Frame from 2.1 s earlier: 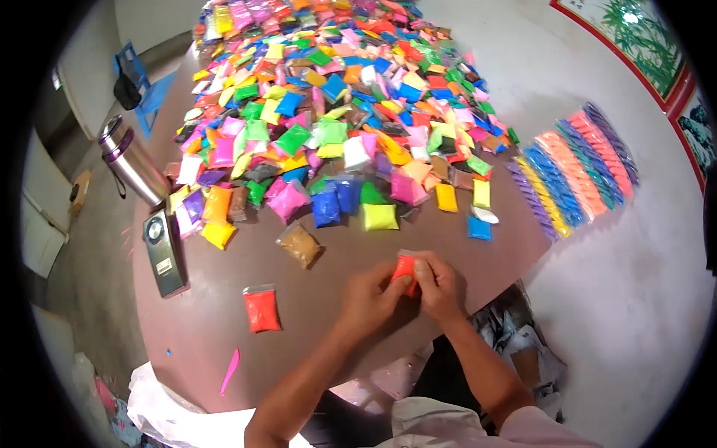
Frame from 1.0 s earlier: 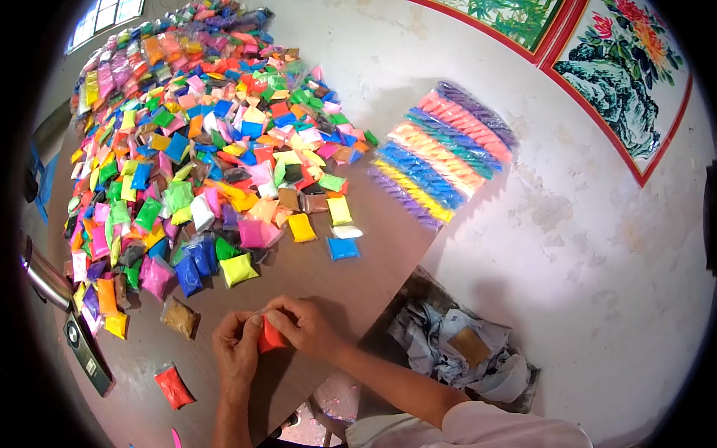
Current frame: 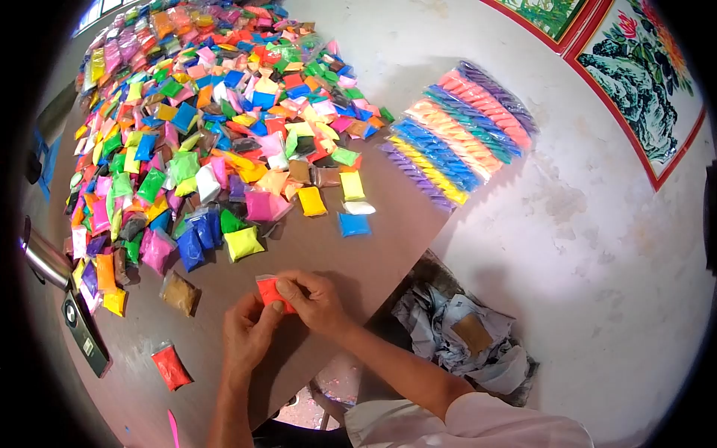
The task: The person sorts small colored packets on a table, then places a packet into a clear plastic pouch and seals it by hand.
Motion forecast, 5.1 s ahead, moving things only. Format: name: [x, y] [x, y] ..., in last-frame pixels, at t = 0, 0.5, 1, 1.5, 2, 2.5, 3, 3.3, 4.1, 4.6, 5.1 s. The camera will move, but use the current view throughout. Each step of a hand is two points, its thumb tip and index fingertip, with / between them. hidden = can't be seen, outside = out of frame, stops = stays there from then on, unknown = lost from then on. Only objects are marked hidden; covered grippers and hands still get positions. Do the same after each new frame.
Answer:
red clay packet in clear pouch: [274, 293] [276, 287] [276, 289] [277, 292] [273, 301] [271, 308] [268, 306] [268, 296] [269, 289] [273, 289] [274, 293]
left hand: [278, 304]/[277, 300] [279, 300]/[277, 294] [280, 303]/[276, 297] [277, 303]/[275, 298] [267, 299]/[269, 295] [262, 296]/[265, 298] [253, 292]/[256, 295] [264, 295]/[267, 292] [269, 299]/[267, 289] [279, 304]/[272, 285] [279, 307]/[267, 298]
right hand: [281, 285]/[276, 278] [281, 284]/[277, 275] [280, 286]/[280, 286] [283, 285]/[276, 280] [282, 290]/[277, 285] [277, 295]/[275, 290] [271, 301]/[269, 296] [276, 291]/[273, 285] [279, 291]/[271, 281] [284, 289]/[273, 276] [287, 289]/[282, 276]

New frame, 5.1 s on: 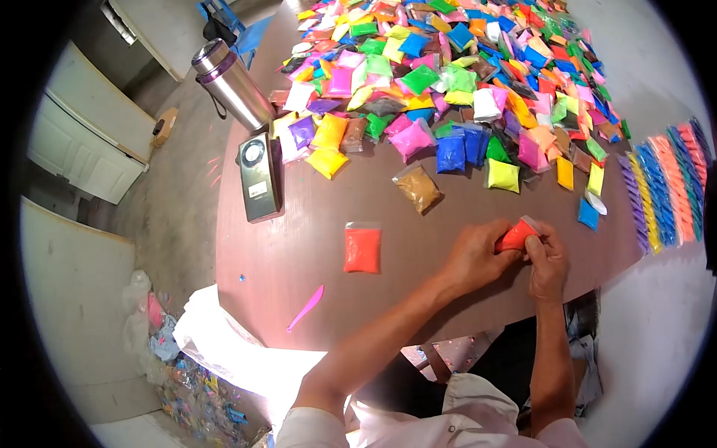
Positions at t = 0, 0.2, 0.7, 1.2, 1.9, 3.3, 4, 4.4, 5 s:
red clay packet in clear pouch: [516, 236] [517, 237] [514, 238] [511, 245] [512, 241] [487, 366] [477, 362] [477, 364] [472, 370]
left hand: [518, 251]/[509, 237] [523, 254]/[515, 238] [523, 247]/[515, 241] [518, 235]/[512, 235] [513, 237]/[504, 238] [488, 371]/[481, 366] [480, 370]/[472, 366] [479, 371]/[472, 367] [473, 366]/[469, 363]
right hand: [529, 239]/[527, 225] [531, 237]/[529, 226] [529, 240]/[525, 231] [522, 241]/[518, 234] [527, 234]/[521, 229] [498, 363]/[487, 358] [485, 365]/[477, 355] [486, 363]/[478, 357] [479, 365]/[474, 362]

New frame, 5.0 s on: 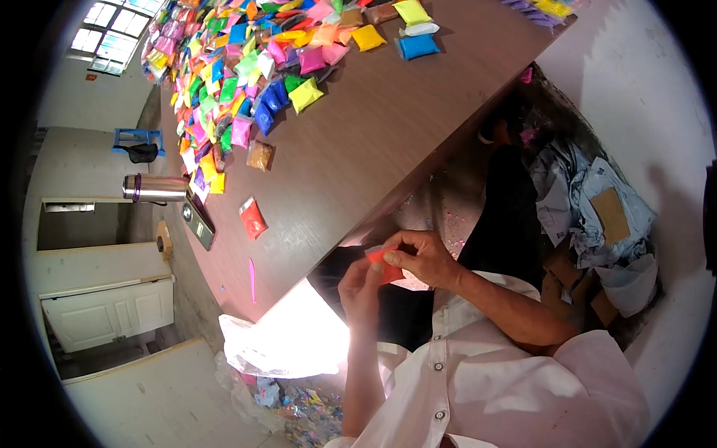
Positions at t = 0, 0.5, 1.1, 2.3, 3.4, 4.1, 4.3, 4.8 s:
left hand: [377, 260]/[380, 258] [373, 261]/[378, 262] [372, 264]/[375, 263] [370, 268]/[371, 267] [372, 270]/[373, 269] [381, 269]/[382, 267] [382, 271]/[382, 269] [390, 272]/[391, 271]
right hand: [387, 257]/[384, 255] [388, 261]/[388, 262] [385, 276]/[386, 267] [386, 281]/[381, 270] [385, 270]/[380, 265] [389, 261]/[385, 258] [388, 265]/[385, 267] [392, 259]/[390, 261]

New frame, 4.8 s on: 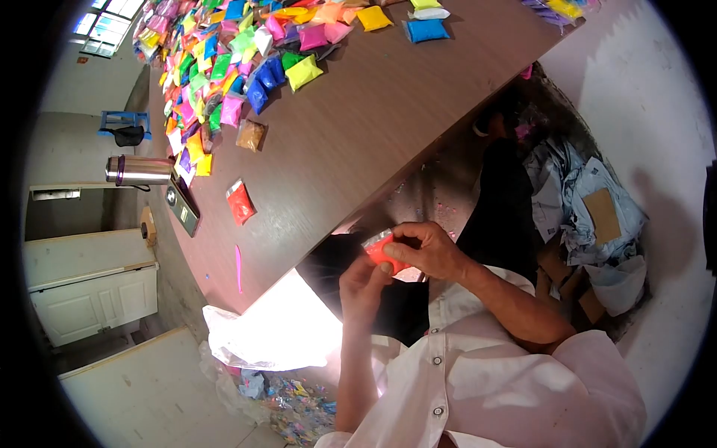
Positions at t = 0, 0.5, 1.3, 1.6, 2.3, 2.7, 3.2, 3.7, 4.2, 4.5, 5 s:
red clay packet in clear pouch: [384, 251] [382, 250] [379, 255] [377, 256] [378, 280] [359, 291] [339, 278] [297, 198] stops
left hand: [387, 262]/[388, 261] [390, 262]/[386, 258] [391, 264]/[385, 259] [392, 266]/[385, 257] [368, 279]/[371, 271] [343, 285]/[347, 279] [315, 273]/[321, 270] [222, 270]/[219, 270] [224, 270]/[220, 270] [223, 270]/[220, 270] [235, 274]/[228, 270]
right hand: [390, 248]/[387, 251] [390, 252]/[384, 253] [385, 251]/[379, 246] [381, 251]/[379, 249] [381, 275]/[380, 271] [357, 285]/[358, 281] [334, 263]/[334, 261] [297, 188]/[292, 162] [315, 229]/[288, 195] [319, 228]/[291, 197] [319, 217]/[295, 203]

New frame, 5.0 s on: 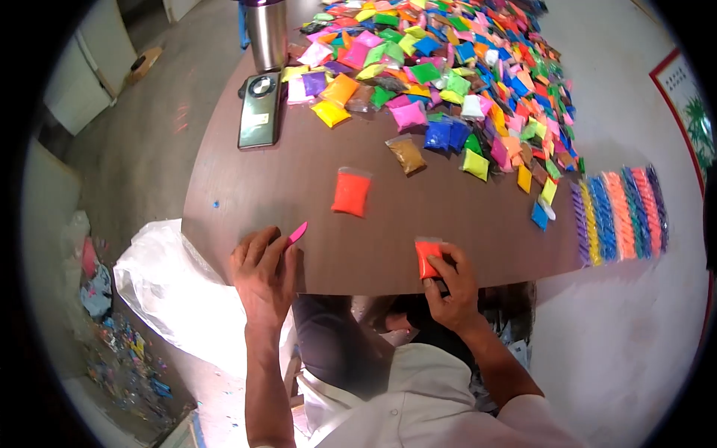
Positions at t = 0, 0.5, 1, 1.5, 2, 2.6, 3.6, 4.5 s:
red clay packet in clear pouch: [429, 258] [434, 265] [449, 272] [448, 269] [447, 271] [451, 270] [459, 273] [453, 276]
pink plastic knife: [291, 239] [333, 275] [388, 276] hidden hidden hidden [390, 259] hidden
left hand: [291, 251]/[286, 240] [335, 299]/[335, 280] [396, 294]/[399, 278] [414, 263]/[411, 256] [432, 252]/[429, 249] [432, 255]/[425, 253] [406, 266]/[392, 269] [442, 274]/[436, 271]
right hand: [431, 279]/[433, 257] [439, 287]/[440, 272] [448, 295]/[450, 287] [447, 294]/[449, 286] [444, 294]/[446, 287] [445, 296]/[450, 289] [455, 290]/[462, 281] [457, 288]/[461, 287]

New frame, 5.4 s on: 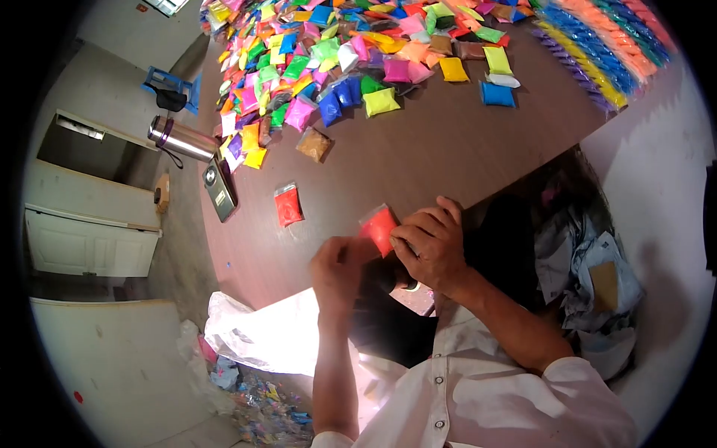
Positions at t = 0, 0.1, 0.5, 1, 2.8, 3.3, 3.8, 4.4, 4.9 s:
red clay packet in clear pouch: [381, 228] [382, 230] [383, 229] [325, 191] [289, 210] stops
pink plastic knife: hidden [345, 236] [255, 249] [254, 250] [250, 250] [253, 251] [252, 252] [254, 251] [256, 256]
red clay packet in clear pouch: [288, 205] [288, 205] [288, 205] [288, 205] [269, 225] stops
left hand: [354, 240]/[350, 241] [335, 241]/[333, 243] [252, 253]/[255, 257] [250, 255]/[254, 259] [247, 258]/[252, 261] [250, 258]/[254, 261] [247, 257]/[254, 262] [249, 256]/[255, 263] [253, 263]/[257, 268]
right hand: [397, 238]/[400, 236] [398, 240]/[399, 235] [391, 253]/[379, 231] [318, 212]/[310, 192] [281, 229]/[272, 209] [282, 223]/[279, 203] [284, 216]/[280, 201] [497, 58]/[502, 46] [502, 41]/[506, 39]

